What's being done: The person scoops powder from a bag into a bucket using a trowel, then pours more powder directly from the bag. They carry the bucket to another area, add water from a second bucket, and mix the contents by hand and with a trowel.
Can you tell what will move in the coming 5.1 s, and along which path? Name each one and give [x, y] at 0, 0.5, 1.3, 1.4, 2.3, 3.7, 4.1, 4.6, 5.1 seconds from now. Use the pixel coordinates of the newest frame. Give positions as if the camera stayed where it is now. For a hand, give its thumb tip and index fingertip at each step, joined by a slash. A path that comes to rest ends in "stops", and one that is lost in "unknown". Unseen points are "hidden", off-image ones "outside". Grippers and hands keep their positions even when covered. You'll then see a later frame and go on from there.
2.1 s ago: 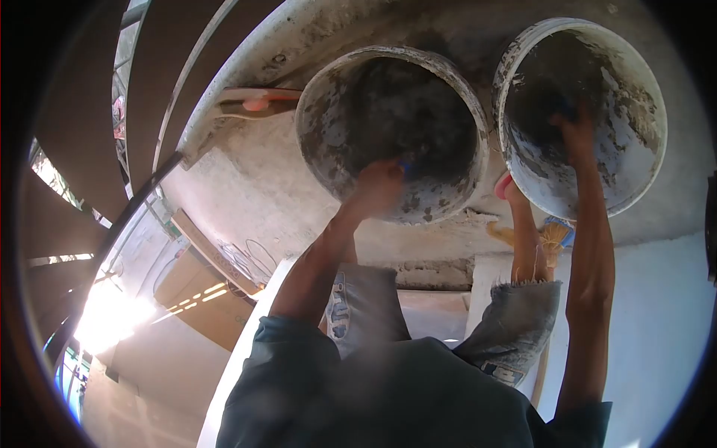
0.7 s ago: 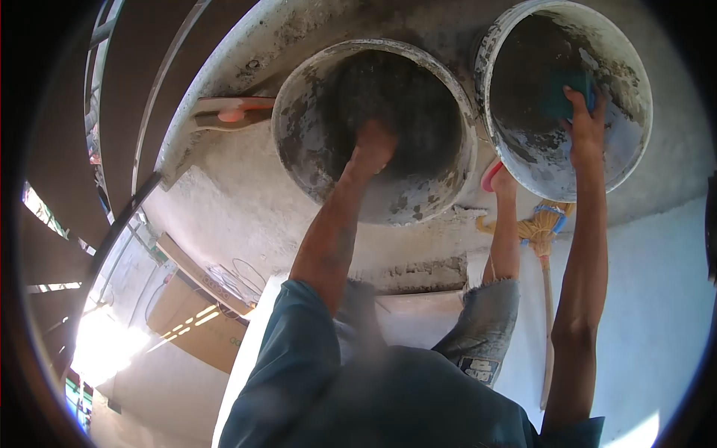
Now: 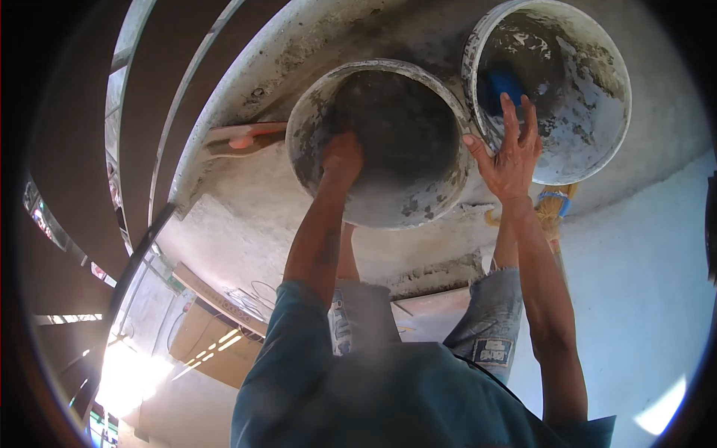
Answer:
blue-handled trowel: hidden hidden hidden hidden hidden hidden hidden [407, 163] [404, 145]
left hand: [361, 150]/[351, 139] [402, 167]/[399, 161] [385, 153]/[383, 151] [389, 143]/[388, 141] [375, 155]/[369, 145] [389, 180]/[386, 176] [379, 172]/[381, 171] [407, 155]/[412, 155] [400, 135]/[400, 137]
right hand: [466, 137]/[507, 95] [464, 136]/[509, 88] [464, 137]/[505, 89] [462, 135]/[504, 87] [463, 136]/[503, 89] [460, 136]/[498, 87] stops

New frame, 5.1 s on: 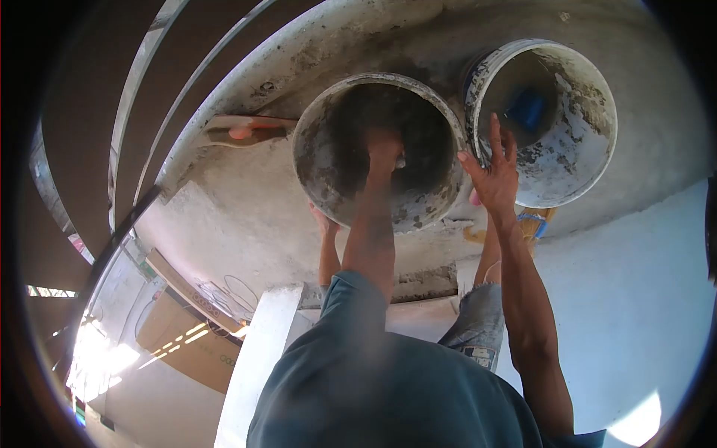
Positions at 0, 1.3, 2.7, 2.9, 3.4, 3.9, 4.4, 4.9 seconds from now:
blue-handled trowel: [399, 157] hidden hidden hidden hidden [385, 113] [369, 158] [398, 124]
left hand: [397, 147]/[396, 149] [380, 166]/[381, 167] [394, 181]/[390, 180] [382, 175]/[379, 172] [418, 155]/[417, 151] [404, 141]/[402, 138] [359, 168]/[364, 158] [414, 146]/[408, 143]
right hand: [455, 158]/[493, 118] [459, 157]/[492, 118] [461, 153]/[501, 115] [461, 155]/[503, 116] [459, 152]/[502, 113] [461, 154]/[510, 122] [461, 155]/[507, 124] [464, 161]/[511, 127]

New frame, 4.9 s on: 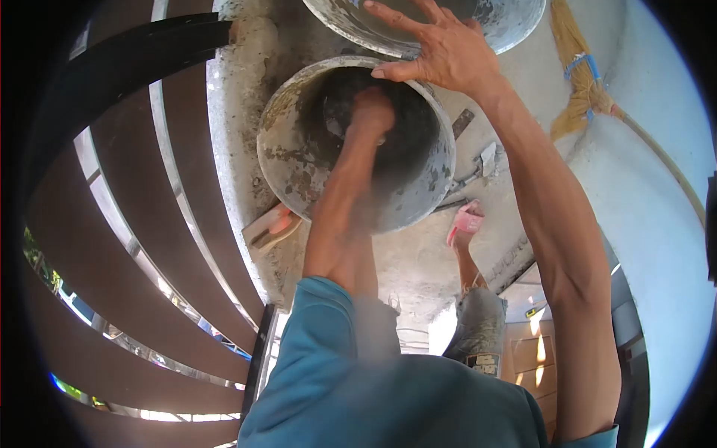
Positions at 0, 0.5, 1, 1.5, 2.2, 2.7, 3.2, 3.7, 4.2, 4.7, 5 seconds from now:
blue-handled trowel: [353, 112] [360, 127] [366, 142] [372, 157] [389, 137] [356, 151] [356, 148] [356, 145] [326, 156] stops
blue plastic scoop: outside outside outside outside outside outside outside outside outside [423, 13] [424, 18]
left hand: [384, 112]/[381, 115] [346, 172]/[344, 166] [365, 160]/[359, 159] [370, 162]/[369, 168] [389, 158]/[387, 148] [359, 167]/[355, 157] [400, 123]/[395, 119] [351, 177]/[351, 166] outside [433, 10]/outside [426, 4]/outside
right hand: [383, 80]/[378, 6] [386, 76]/[383, 3] [384, 76]/[383, 1] [381, 80]/[379, 6] [384, 66]/outside [458, 183]/[447, 167] [462, 113]/[448, 114] [481, 102]/[498, 92] outside outside outside

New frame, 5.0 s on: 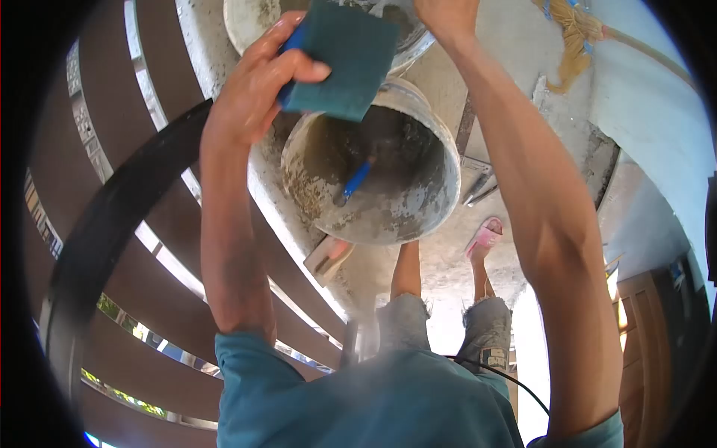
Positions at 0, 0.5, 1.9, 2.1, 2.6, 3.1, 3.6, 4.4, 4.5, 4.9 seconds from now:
blue-handled trowel: [360, 176] [360, 176] [364, 163] [341, 130] [379, 153] [395, 186] [375, 160] [392, 149] [401, 163] [348, 152]
blue plastic scoop: [339, 60] [388, 171] hidden hidden hidden [349, 29] [349, 29] hidden hidden hidden
left hand: [319, 62]/[326, 20] [378, 174]/[376, 157] [364, 186]/[357, 181] [343, 142]/[337, 147] [384, 172]/[382, 170] [407, 161]/[409, 172] [365, 151]/[379, 154] [404, 171]/[401, 169] [413, 183]/[410, 179] [357, 159]/[360, 166]
right hand: outside outside [429, 1]/outside [470, 154]/[459, 141] [469, 161]/[478, 136] [471, 164]/[474, 145] [471, 163]/[475, 149] [465, 159]/[476, 144] [466, 159]/[479, 146] [468, 192]/[468, 173]

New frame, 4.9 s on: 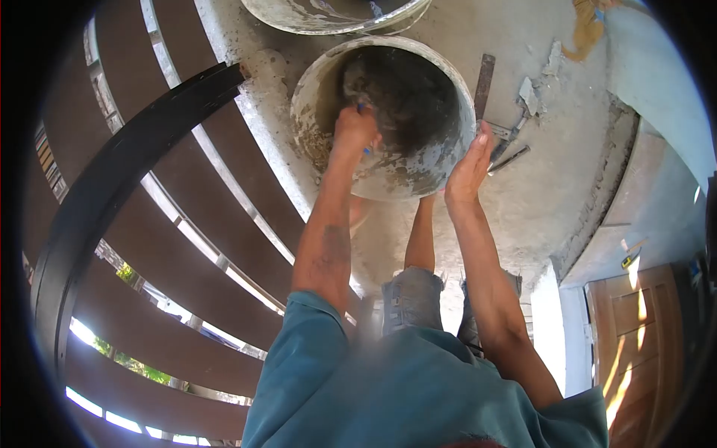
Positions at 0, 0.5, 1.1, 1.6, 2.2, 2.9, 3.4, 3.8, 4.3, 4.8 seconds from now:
white bucket with cement mix: [383, 118] [380, 116] [381, 119] [383, 118] [386, 117] [383, 118] [381, 118] [381, 117] [381, 118] [420, 119]
blue-handled trowel: [361, 108] [425, 93] [373, 96] [401, 106] [403, 91] [398, 155] [365, 99] [394, 90] [402, 120] [387, 107]
left hand: [368, 110]/[372, 117] [440, 109]/[430, 95] [372, 107]/[364, 109] [408, 125]/[404, 122] [401, 100]/[402, 98] [390, 178]/[387, 179] [369, 113]/[364, 116] [409, 108]/[405, 110] [393, 140]/[391, 138] [402, 112]/[406, 123]
right hand: [484, 137]/[483, 123] [483, 128]/[473, 112] [482, 131]/[472, 119] [482, 130]/[469, 116] [481, 134]/[466, 123] [482, 132]/[474, 122] [479, 132]/[475, 123] [481, 132]/[477, 119] [480, 129]/[477, 119] [520, 68]/[514, 61]

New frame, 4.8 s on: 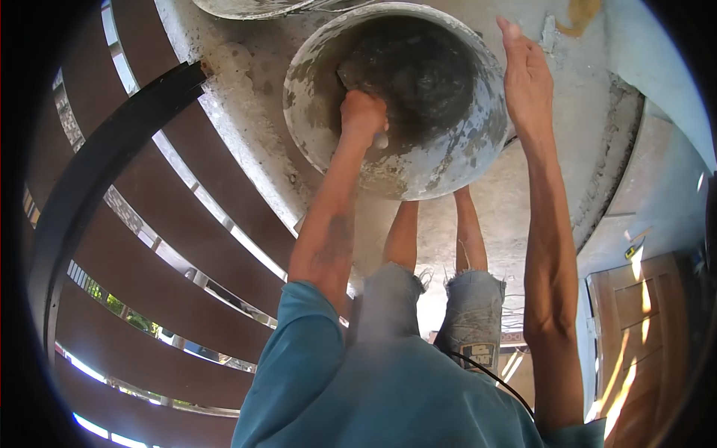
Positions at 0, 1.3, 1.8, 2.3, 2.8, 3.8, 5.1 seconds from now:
white bucket with cement mix: [395, 102] [400, 101] [419, 106] [426, 94] [407, 99] [428, 108] [428, 106]
blue-handled trowel: [358, 92] [386, 76] [367, 81] [431, 121] [419, 81] [381, 101] [413, 105]
left hand: [377, 96]/[381, 109] [387, 95]/[380, 87] [368, 110]/[363, 99] [428, 136]/[428, 141] [408, 73]/[425, 80] [385, 130]/[380, 125] [411, 131]/[401, 125]
right hand: [511, 29]/[504, 27] [520, 79]/[503, 74] [523, 84]/[505, 70] [513, 80]/[507, 72] [512, 80]/[505, 72] [517, 87]/[506, 79] [520, 85]/[513, 76]

